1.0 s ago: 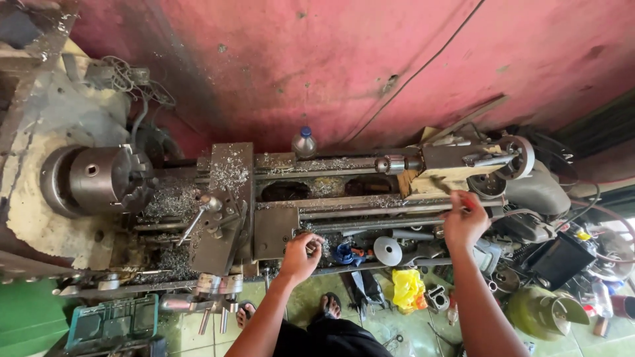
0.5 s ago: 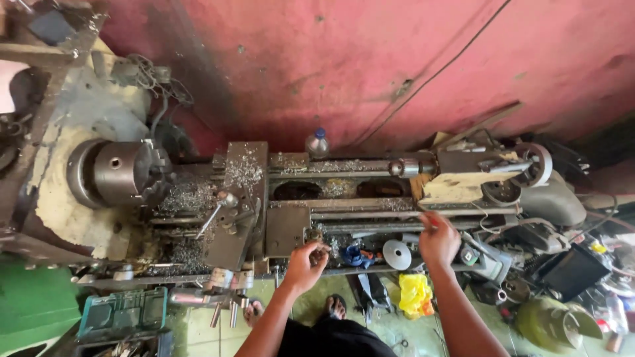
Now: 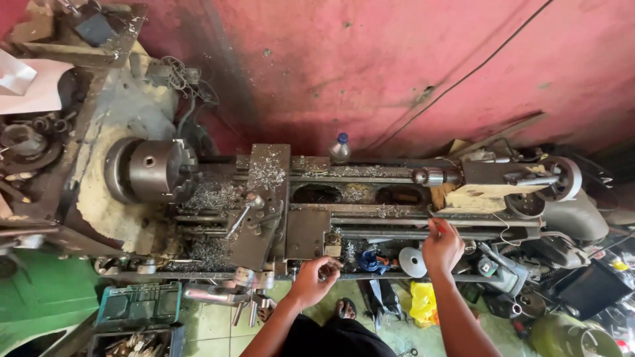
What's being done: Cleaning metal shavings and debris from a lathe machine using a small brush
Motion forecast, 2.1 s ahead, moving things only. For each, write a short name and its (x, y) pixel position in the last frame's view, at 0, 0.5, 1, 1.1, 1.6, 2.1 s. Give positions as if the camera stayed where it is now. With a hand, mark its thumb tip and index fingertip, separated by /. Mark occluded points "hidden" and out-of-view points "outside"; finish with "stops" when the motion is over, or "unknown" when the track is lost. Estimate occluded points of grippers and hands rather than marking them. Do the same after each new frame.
small brush with red handle: (436, 228) (433, 214) (411, 218) (420, 222) (402, 215) (415, 214)
small metal part: (328, 269) (312, 277) (339, 265) (343, 256) (351, 228) (358, 205)
left hand: (339, 272)/(342, 270) (322, 281)/(326, 277) (349, 271)/(349, 268) (355, 258)/(353, 259) (358, 225)/(354, 213) (358, 215)/(360, 209)
right hand: (434, 223)/(430, 223) (431, 209)/(427, 209) (405, 217)/(407, 217) (413, 210)/(413, 213) (393, 206)/(392, 211) (410, 206)/(408, 209)

